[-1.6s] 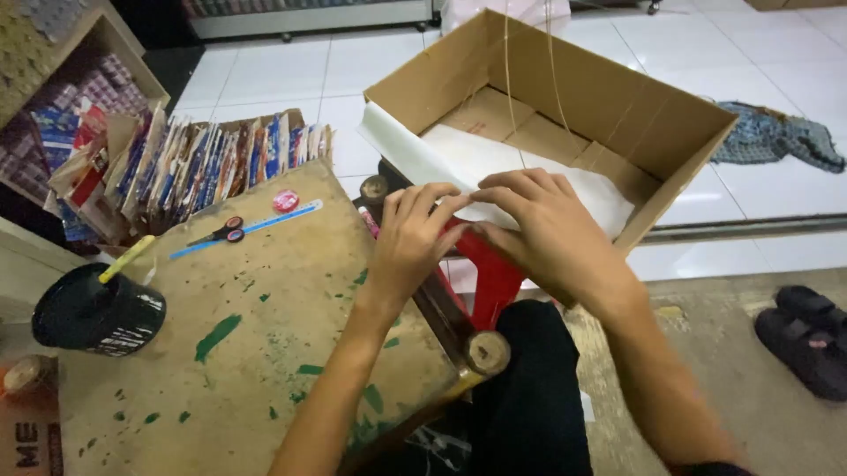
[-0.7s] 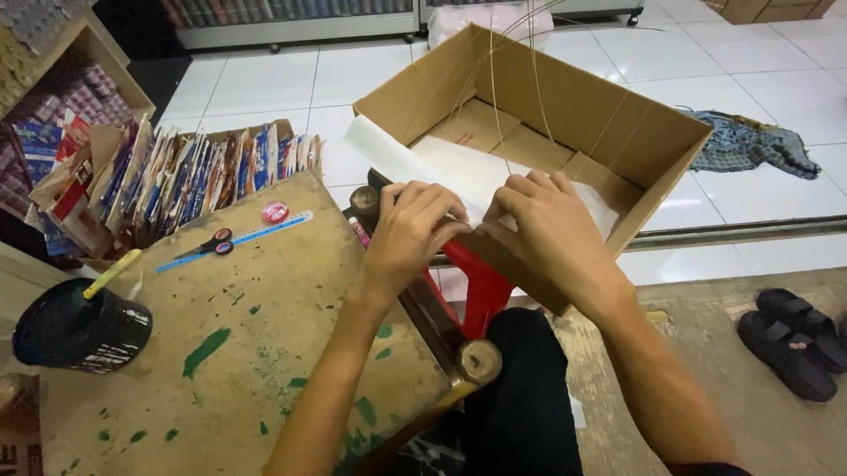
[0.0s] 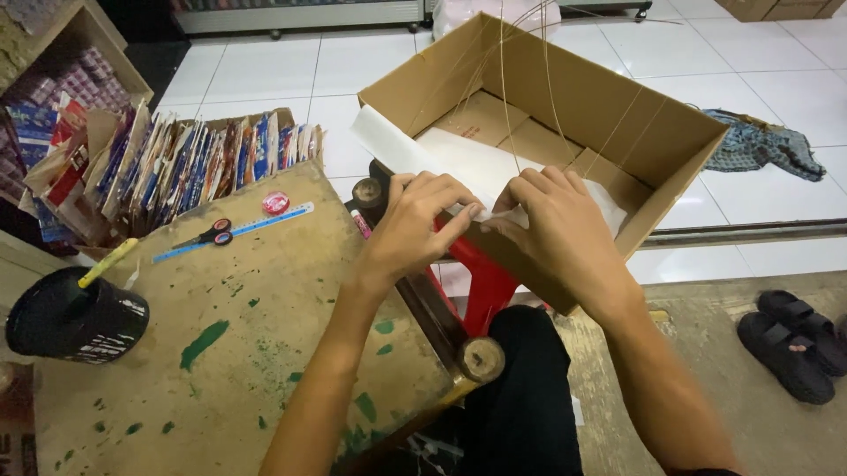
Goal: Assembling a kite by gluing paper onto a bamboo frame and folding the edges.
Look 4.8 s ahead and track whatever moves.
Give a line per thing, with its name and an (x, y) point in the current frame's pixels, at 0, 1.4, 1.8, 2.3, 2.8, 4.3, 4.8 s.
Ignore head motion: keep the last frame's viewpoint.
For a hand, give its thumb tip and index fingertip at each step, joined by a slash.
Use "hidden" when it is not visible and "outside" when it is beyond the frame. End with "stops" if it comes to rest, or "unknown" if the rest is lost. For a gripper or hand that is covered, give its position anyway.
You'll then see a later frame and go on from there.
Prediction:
single white paper sheet: (476, 178) (480, 164) (495, 171) (499, 174) (501, 182) (477, 209) (391, 265)
stack of white paper sheets: (503, 178) (505, 176) (510, 174) (519, 176) (521, 182) (480, 224) (480, 224)
left hand: (480, 213)/(478, 213) (498, 142)/(489, 145) (495, 183)/(490, 186) (545, 234)/(544, 200) (551, 239)/(558, 217) (399, 220)/(419, 209) (249, 333)/(264, 333)
right hand: (497, 231)/(507, 218) (536, 211)/(537, 202) (572, 229)/(553, 209) (565, 239)/(570, 236) (586, 271)/(590, 258) (487, 244)/(482, 227) (420, 291)/(437, 253)

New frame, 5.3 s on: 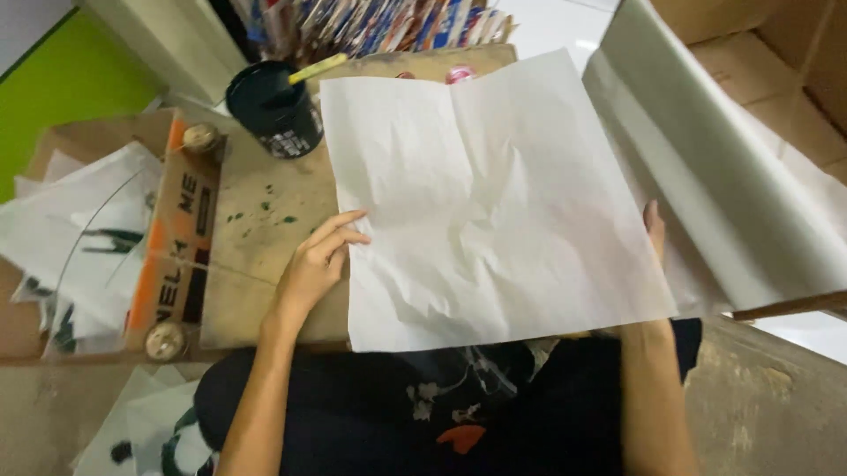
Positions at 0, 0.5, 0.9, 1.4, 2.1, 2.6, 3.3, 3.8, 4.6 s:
single white paper sheet: (490, 212) (440, 228) (430, 225) (434, 222) (433, 224) (427, 228) (435, 219) (434, 218) (428, 234)
left hand: (344, 243)/(368, 244) (323, 267)/(345, 258) (309, 247)/(332, 239) (314, 240)/(337, 233) (313, 237)/(336, 232) (454, 231)/(463, 215) (547, 295)/(548, 254) (544, 324)/(545, 315) (564, 247)/(558, 240)
right hand: (602, 185)/(612, 181) (546, 222)/(553, 231) (532, 226)/(539, 231) (544, 229)/(556, 225) (545, 231)/(554, 226) (540, 237)/(542, 219) (562, 285)/(560, 277) (565, 315)/(568, 312) (535, 199)/(544, 188)

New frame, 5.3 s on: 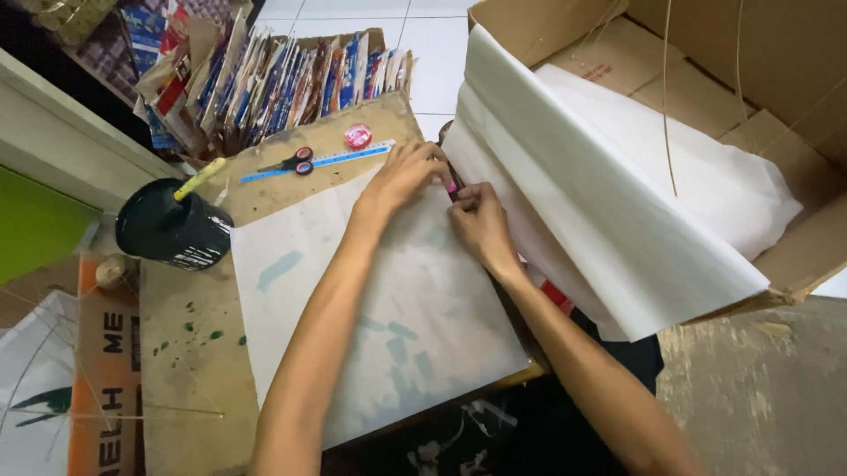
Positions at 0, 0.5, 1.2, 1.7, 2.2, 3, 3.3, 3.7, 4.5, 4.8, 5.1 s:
single white paper sheet: (371, 297) (371, 302) (364, 297) (360, 295) (359, 297) (354, 297) (358, 300) (358, 301) (346, 294) stops
left hand: (434, 182)/(442, 188) (443, 193)/(448, 186) (432, 177)/(444, 166) (428, 173)/(436, 173) (417, 176)/(442, 176) (476, 298)/(475, 268) (487, 321)/(479, 278) (492, 334)/(483, 287) (479, 367)/(481, 358) (469, 375)/(470, 377) (444, 377)/(447, 386)
right hand: (455, 209)/(461, 197) (452, 207)/(462, 196) (447, 221)/(464, 209) (455, 250)/(476, 238) (471, 293)/(488, 280) (479, 303)/(496, 288) (491, 317)/(501, 294) (488, 317)/(501, 299) (511, 354)/(503, 352) (480, 392)/(487, 384) (482, 363)/(485, 361)

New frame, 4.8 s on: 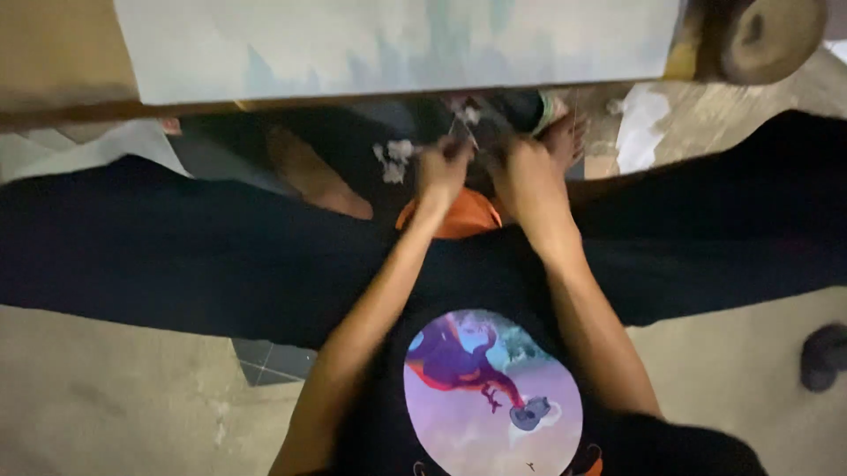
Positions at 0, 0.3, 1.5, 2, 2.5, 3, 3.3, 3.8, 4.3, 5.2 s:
single white paper sheet: (404, 40) (404, 40) (404, 40) (404, 40) (404, 40) (404, 40) (404, 40) (404, 40) outside outside
left hand: (468, 142)/(466, 148) (437, 140)/(434, 156) (417, 185)/(413, 203) outside outside outside outside outside outside outside
right hand: (484, 157)/(494, 151) (471, 149)/(474, 148) (424, 202)/(432, 201) (475, 16)/outside outside outside outside outside outside outside

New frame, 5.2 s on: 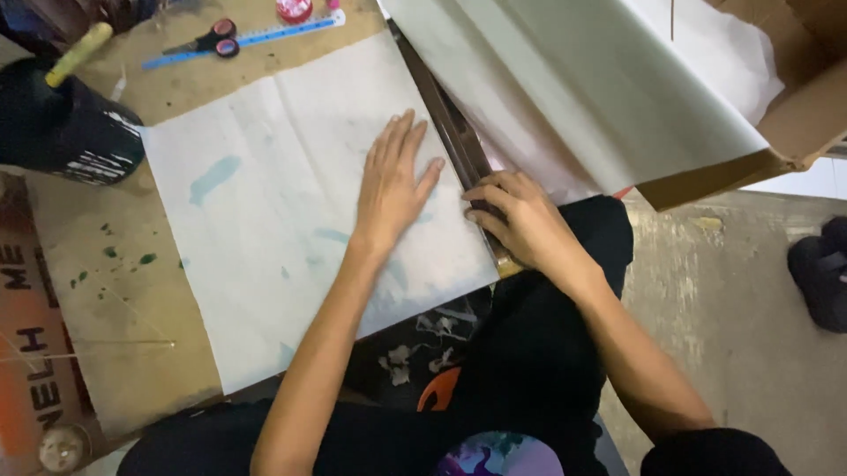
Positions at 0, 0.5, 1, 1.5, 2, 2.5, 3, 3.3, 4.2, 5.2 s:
left hand: (442, 161)/(424, 124) (423, 149)/(408, 114) (357, 64)/(343, 47) (354, 60)/(338, 45) (335, 70)/(315, 46) (354, 40)/(350, 37) (350, 37)/(344, 35) (361, 46)/(344, 18) (456, 235)/(430, 181) (407, 120)/(405, 95)
right hand: (471, 215)/(470, 202) (454, 191)/(452, 180) (392, 43)/(382, 25) (390, 39)/(388, 28) (382, 42)/(381, 28) (385, 36)/(385, 24) (378, 32)/(384, 27) (395, 48)/(395, 20) (450, 193)/(451, 175) (432, 151)/(427, 131)

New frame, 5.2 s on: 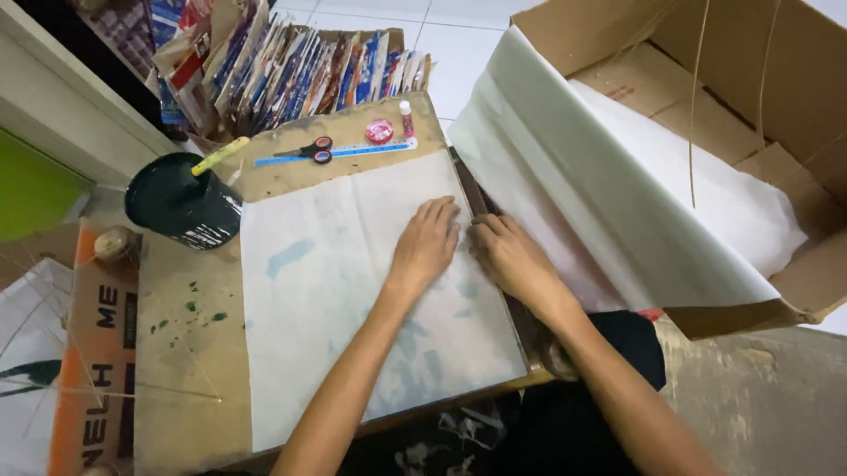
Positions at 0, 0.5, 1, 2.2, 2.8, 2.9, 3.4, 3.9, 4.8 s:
thin bamboo kite frame: (106, 394) (106, 394) (106, 394) (49, 353) (45, 335) (43, 332) outside outside (343, 111)
left hand: (457, 226)/(458, 206) (455, 184)/(450, 156) (453, 187)/(447, 155) outside/(22, 426) (12, 424)/(32, 409) (13, 423)/(34, 407) outside/(13, 397) outside/(16, 372) outside
right hand: (476, 254)/(473, 237) (475, 259)/(470, 240) (501, 342)/(468, 296) (67, 368)/(108, 363) (85, 359)/(104, 344) (87, 377)/(110, 360) (24, 394)/(38, 385) (48, 369)/(52, 363) (342, 200)/(345, 220)

